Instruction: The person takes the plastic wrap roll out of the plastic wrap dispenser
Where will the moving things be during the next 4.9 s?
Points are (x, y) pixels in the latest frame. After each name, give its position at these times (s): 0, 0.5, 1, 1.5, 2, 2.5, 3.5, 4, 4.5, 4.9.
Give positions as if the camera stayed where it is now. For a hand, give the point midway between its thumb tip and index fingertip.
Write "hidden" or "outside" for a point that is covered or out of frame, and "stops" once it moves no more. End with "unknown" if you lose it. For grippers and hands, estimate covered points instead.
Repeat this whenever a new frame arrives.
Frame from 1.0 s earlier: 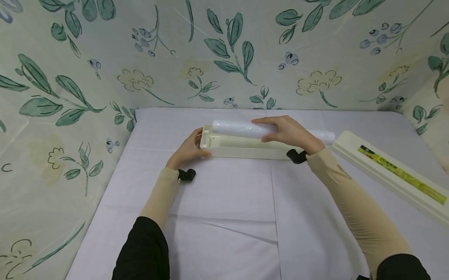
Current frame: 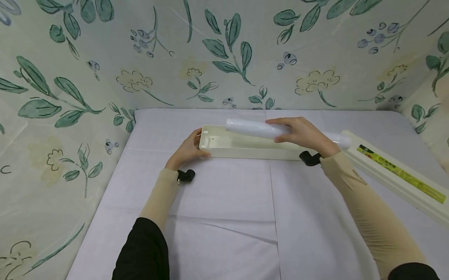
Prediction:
plastic wrap roll: (288, 133) (296, 134) (305, 136) (312, 137) (322, 140) (333, 143) (349, 148) (359, 153) (366, 158) (374, 161)
right hand: (275, 132) (282, 132) (290, 133) (298, 134) (306, 135) (317, 137) (333, 141) (343, 145) (352, 148) (358, 151)

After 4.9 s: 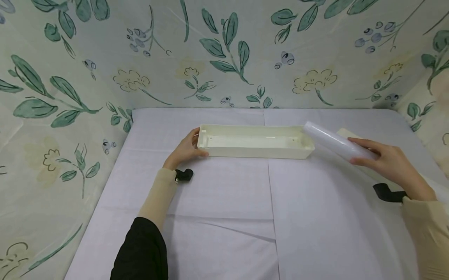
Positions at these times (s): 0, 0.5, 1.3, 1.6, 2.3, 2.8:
plastic wrap roll: (370, 159) (377, 164) (379, 173) (377, 179) (373, 182) (372, 181)
right hand: (355, 149) (364, 153) (369, 164) (368, 169) (364, 174) (364, 173)

